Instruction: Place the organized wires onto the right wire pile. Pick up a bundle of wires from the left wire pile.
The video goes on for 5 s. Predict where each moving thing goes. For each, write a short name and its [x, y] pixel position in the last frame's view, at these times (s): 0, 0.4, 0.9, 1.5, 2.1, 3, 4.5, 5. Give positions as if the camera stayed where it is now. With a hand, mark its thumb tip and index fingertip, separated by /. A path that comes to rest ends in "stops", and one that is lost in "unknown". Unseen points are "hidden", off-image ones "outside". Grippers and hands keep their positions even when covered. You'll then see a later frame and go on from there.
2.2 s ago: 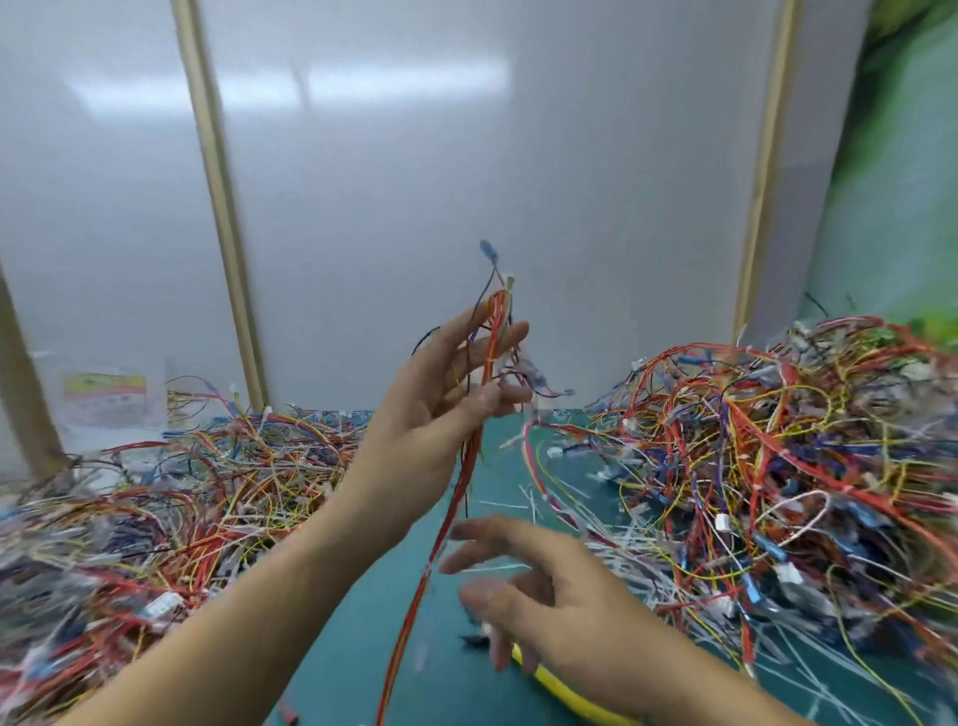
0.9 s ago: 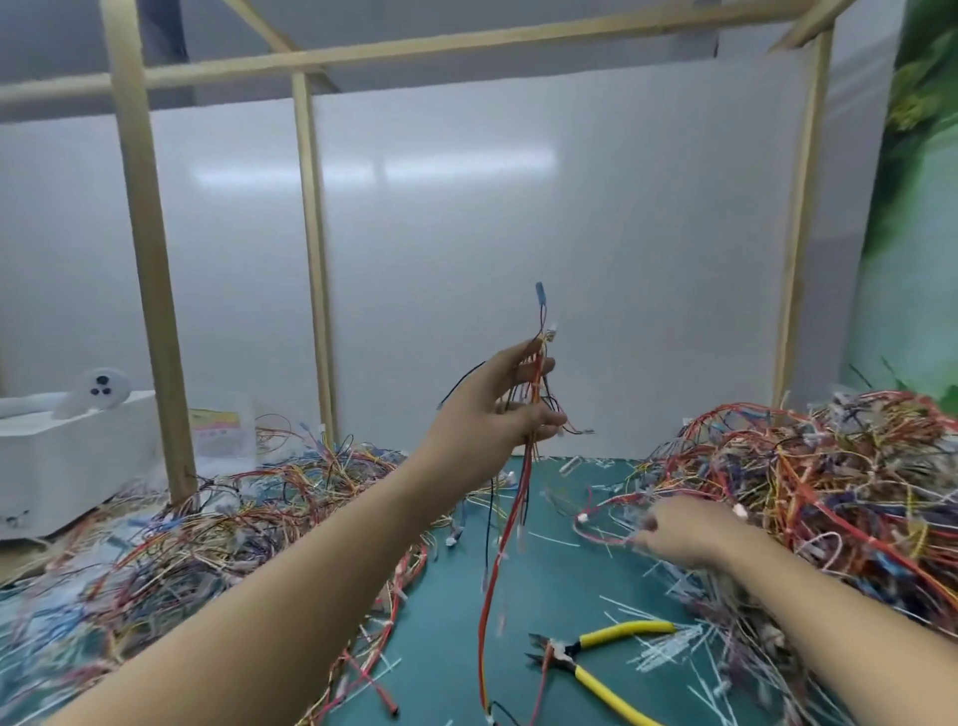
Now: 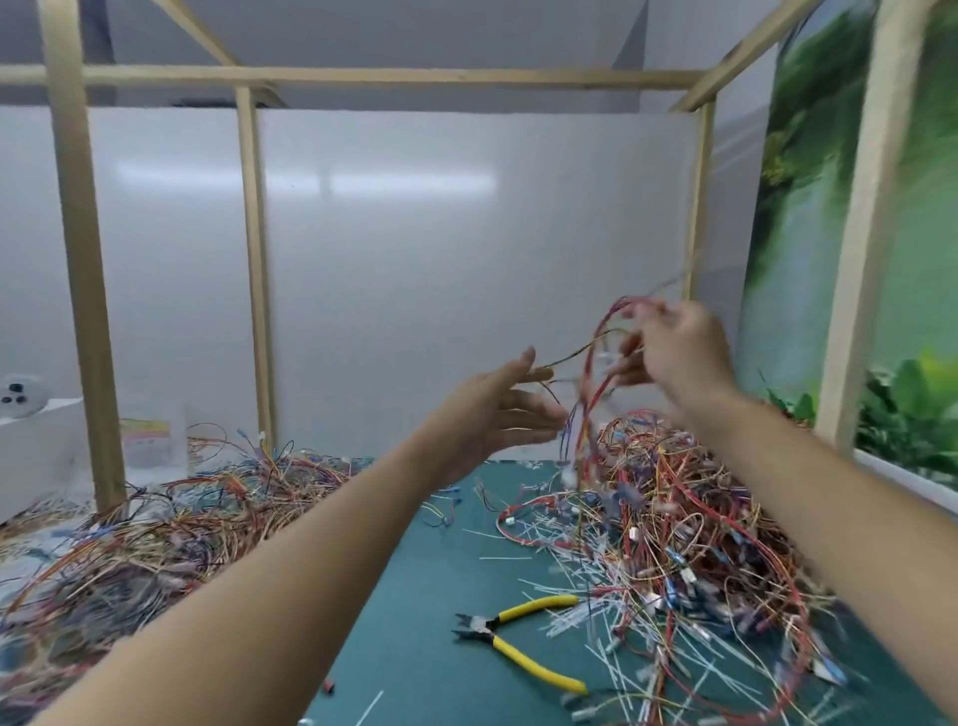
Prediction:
red-orange wire bundle with blue terminal: [594, 382] [783, 437] hidden hidden hidden hidden hidden hidden
red and yellow wire harness with white cable ties: hidden hidden hidden hidden [351, 472] [448, 538] [456, 552] [452, 565]
left hand: [535, 357]/[555, 383] [413, 504]/[410, 524] [329, 553]/[315, 519] [348, 540]/[341, 542] [385, 435]/[397, 441] [358, 526]/[353, 509] [420, 515]/[424, 522] [418, 621]/[437, 597]
right hand: [641, 304]/[623, 315] [720, 357]/[750, 382] [409, 594]/[429, 610] [415, 589]/[422, 605] [426, 562]/[420, 594] [508, 498]/[487, 511] [460, 541]/[454, 565] [435, 555]/[440, 551]

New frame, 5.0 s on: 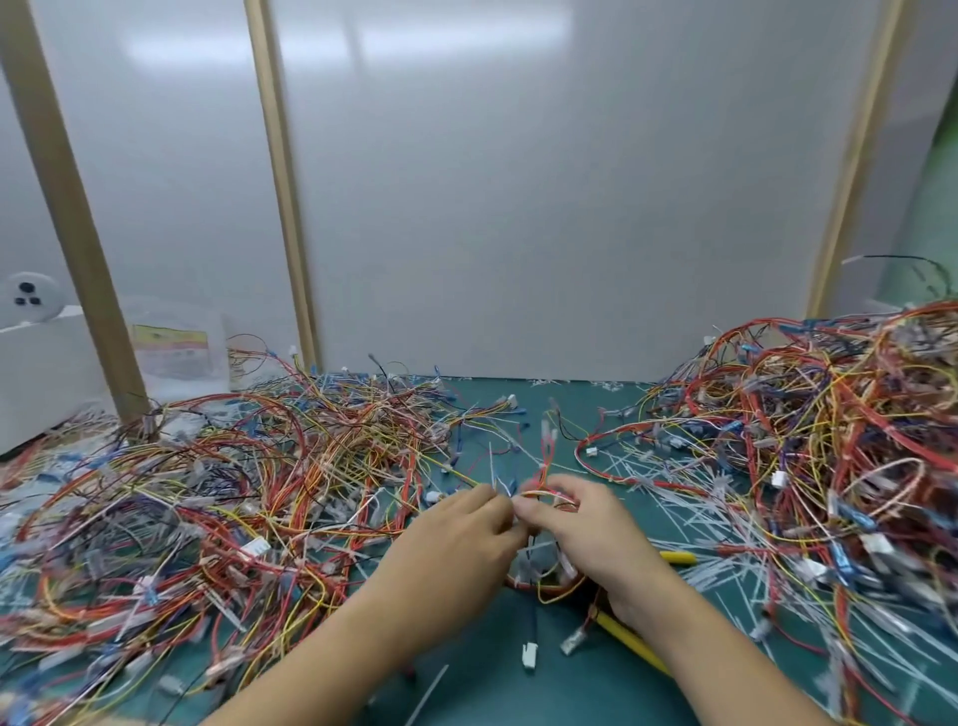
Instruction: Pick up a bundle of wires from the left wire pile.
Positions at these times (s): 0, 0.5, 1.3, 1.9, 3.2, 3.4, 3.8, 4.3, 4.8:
red and yellow wire harness with white cable ties: [531, 509] [521, 521] [507, 498] [512, 492] [571, 481] [507, 489] [536, 436] [592, 392] [577, 456]
left hand: [489, 573]/[513, 546] [494, 605]/[486, 607] [473, 446]/[473, 473] [457, 463]/[460, 451] [463, 523]/[458, 522] [473, 481]/[462, 500] [405, 541]/[417, 519] [403, 561]/[417, 516] [543, 457]/[521, 470]
right hand: [509, 495]/[515, 490] [501, 527]/[488, 525] [522, 503]/[505, 493] [540, 454]/[531, 456] [550, 394]/[562, 392] [489, 475]/[528, 427] [530, 442]/[516, 434] [589, 397]/[577, 383] [570, 432]/[550, 426]

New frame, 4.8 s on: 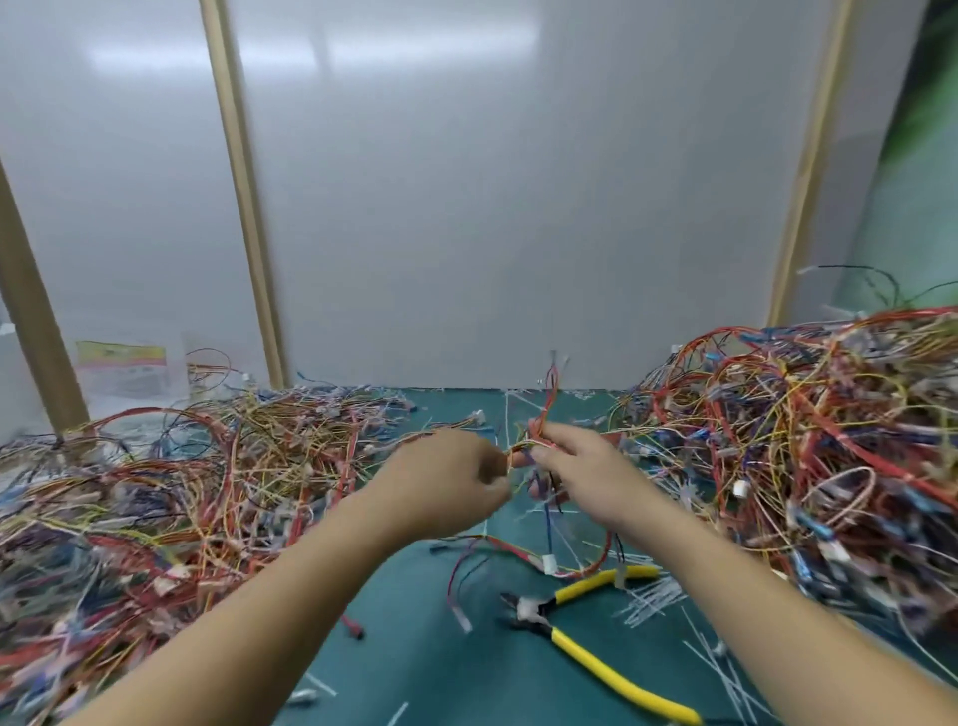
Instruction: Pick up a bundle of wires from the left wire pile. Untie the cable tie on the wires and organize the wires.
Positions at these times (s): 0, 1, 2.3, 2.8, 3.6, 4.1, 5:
red and yellow wire harness with white cable ties: [542, 472] [551, 454] [554, 479] [545, 479] [547, 490] [545, 513] [553, 537]
left hand: [507, 474]/[485, 488] [474, 414]/[485, 413] [481, 449]/[497, 445] [530, 481]/[554, 496] [524, 521]/[558, 492] [542, 517]/[542, 528] [546, 508]/[543, 536]
right hand: [535, 447]/[515, 441] [557, 420]/[543, 445] [542, 507]/[521, 508] [524, 524]/[509, 538] [562, 492]/[556, 506] [558, 490]/[547, 481] [551, 491]/[548, 501]

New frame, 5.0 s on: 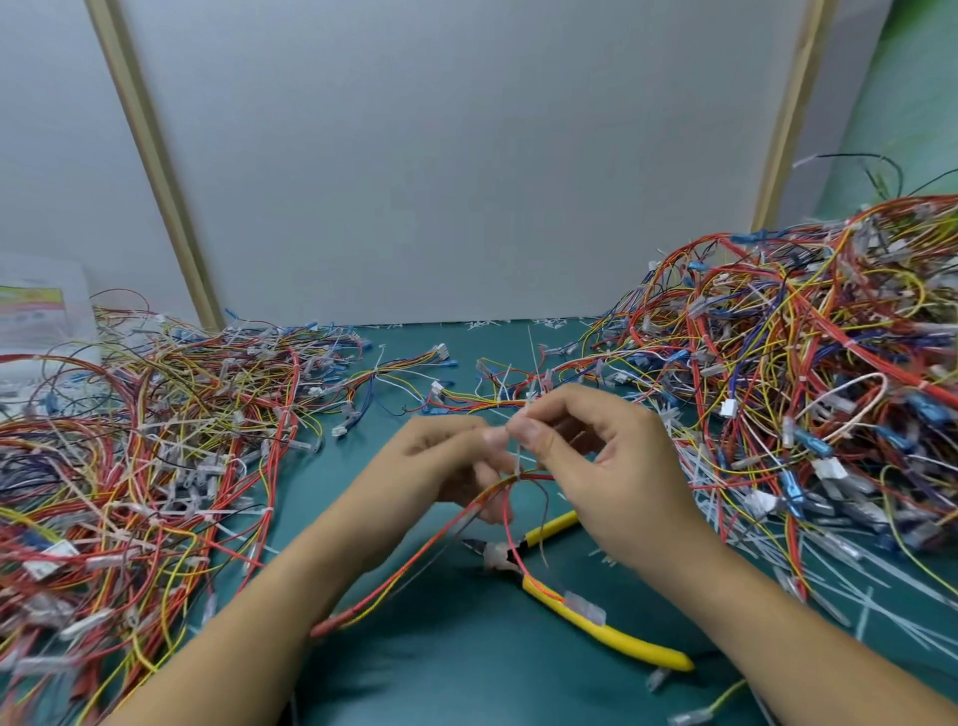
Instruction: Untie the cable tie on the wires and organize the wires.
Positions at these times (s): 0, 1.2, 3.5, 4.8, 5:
red and yellow wire harness with white cable ties: [521, 476] [508, 401] [500, 458] [549, 479] [553, 470]
left hand: [512, 443]/[510, 475] [459, 403]/[482, 384] [503, 454]/[484, 491] [500, 463]/[506, 466] [494, 435]/[494, 441]
right hand: [518, 423]/[514, 435] [578, 394]/[549, 394] [516, 478]/[530, 464] [537, 483]/[541, 446] [539, 464]/[535, 424]

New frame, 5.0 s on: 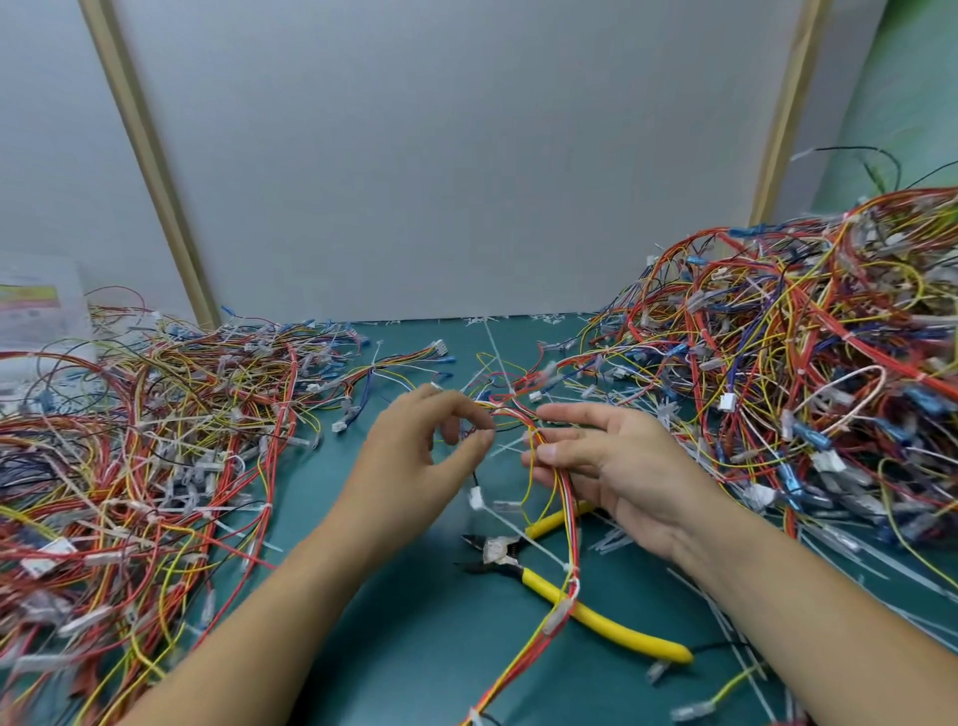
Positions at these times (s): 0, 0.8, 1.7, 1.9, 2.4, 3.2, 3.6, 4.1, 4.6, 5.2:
red and yellow wire harness with white cable ties: [551, 464] [557, 466] [562, 464] [565, 468] [559, 470] [574, 479] [574, 485] [562, 481] [565, 497] [560, 497]
left hand: [492, 429]/[493, 435] [526, 450]/[513, 476] [526, 456]/[510, 476] [530, 454]/[500, 488] [502, 434]/[509, 452] [523, 477]/[485, 498] [508, 472]/[485, 498] [481, 395]/[490, 402] [492, 408]/[501, 426] [491, 414]/[488, 427]
right hand: [537, 458]/[533, 419] [526, 434]/[520, 398] [531, 435]/[524, 398] [537, 435]/[533, 397] [531, 461]/[522, 444] [525, 445]/[524, 463] [529, 449]/[539, 471] [513, 456]/[528, 461] [506, 426]/[504, 440] [511, 436]/[510, 438]

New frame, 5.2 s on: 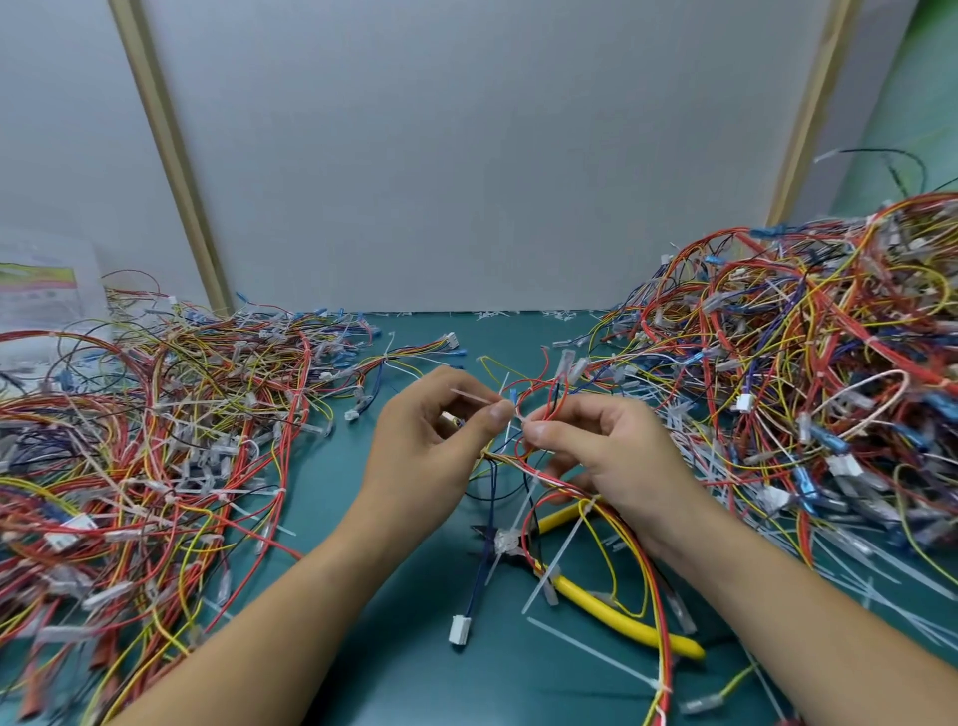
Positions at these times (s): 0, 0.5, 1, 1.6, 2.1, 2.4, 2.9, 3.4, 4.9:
red and yellow wire harness with white cable ties: [573, 491] [569, 480] [558, 477] [554, 468] [516, 453] [519, 460] [522, 466] [513, 470] [476, 435]
left hand: [507, 406]/[504, 419] [479, 415]/[487, 430] [506, 433]/[507, 442] [503, 406]/[519, 431] [489, 392]/[489, 378] [494, 395]/[492, 387] [496, 404]/[488, 391] [461, 401]/[469, 378] [428, 339]/[444, 330]
right hand: [526, 429]/[524, 431] [539, 421]/[541, 414] [537, 416]/[539, 427] [541, 398]/[537, 409] [518, 402]/[512, 414] [517, 403]/[512, 417] [532, 389]/[529, 414] [627, 368]/[604, 362] [550, 314]/[528, 321]

